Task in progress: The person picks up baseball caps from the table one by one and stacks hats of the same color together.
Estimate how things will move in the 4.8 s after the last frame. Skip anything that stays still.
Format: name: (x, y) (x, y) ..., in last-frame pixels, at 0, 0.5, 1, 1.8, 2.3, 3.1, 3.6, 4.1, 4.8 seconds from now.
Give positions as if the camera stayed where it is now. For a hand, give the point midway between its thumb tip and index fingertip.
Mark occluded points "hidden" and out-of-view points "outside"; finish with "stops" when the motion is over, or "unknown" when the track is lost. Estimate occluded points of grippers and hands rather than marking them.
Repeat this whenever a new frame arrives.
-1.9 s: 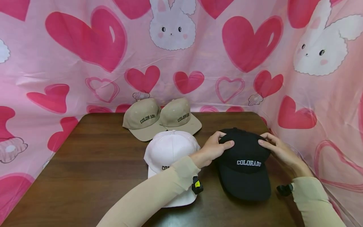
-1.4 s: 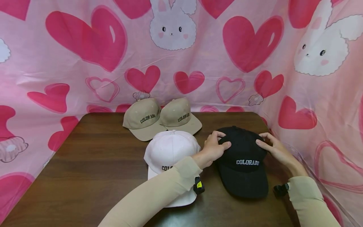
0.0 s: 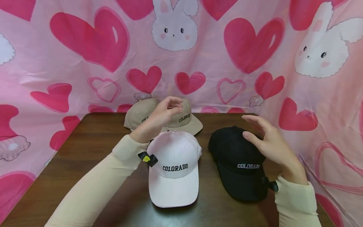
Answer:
beige baseball cap: (184, 119) (184, 119) (184, 119) (181, 117) (179, 118) (170, 114) (158, 100) (142, 108) (142, 139)
left hand: (182, 105) (162, 106) (159, 111) (164, 114) (167, 118) (163, 104) (146, 88) (120, 93) (107, 120)
right hand: (244, 126) (223, 124) (204, 130) (200, 133) (200, 132) (203, 129) (204, 127) (199, 125) (168, 117)

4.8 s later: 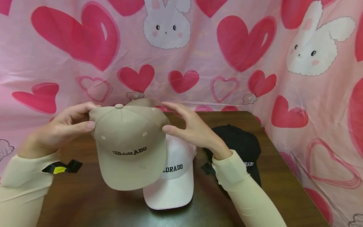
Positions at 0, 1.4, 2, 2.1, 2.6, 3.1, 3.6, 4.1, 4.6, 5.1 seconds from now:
beige baseball cap: (131, 145) (100, 157) (99, 168) (100, 170) stops
left hand: (97, 122) (76, 128) (80, 142) (82, 145) (86, 149) unknown
right hand: (162, 117) (118, 134) (116, 146) (116, 148) (115, 151) (112, 154) (117, 139) (164, 116) (191, 113) (191, 120)

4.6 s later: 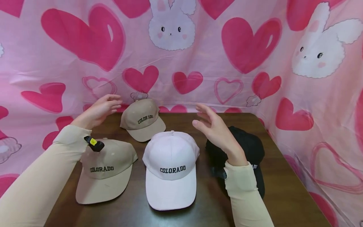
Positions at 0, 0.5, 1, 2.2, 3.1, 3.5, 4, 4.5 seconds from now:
beige baseball cap: (142, 119) (142, 119) (142, 119) (145, 112) (129, 106) (123, 122) (113, 139) (103, 152)
left hand: (119, 98) (127, 105) (130, 110) (144, 100) (116, 86) (105, 101) (95, 113) (86, 122)
right hand: (194, 114) (195, 121) (190, 124) (190, 116) (169, 101) (150, 104) (133, 119) (123, 127)

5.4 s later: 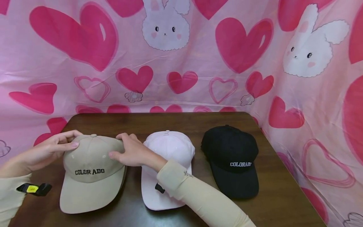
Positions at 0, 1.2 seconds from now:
right hand: (110, 146) (109, 155)

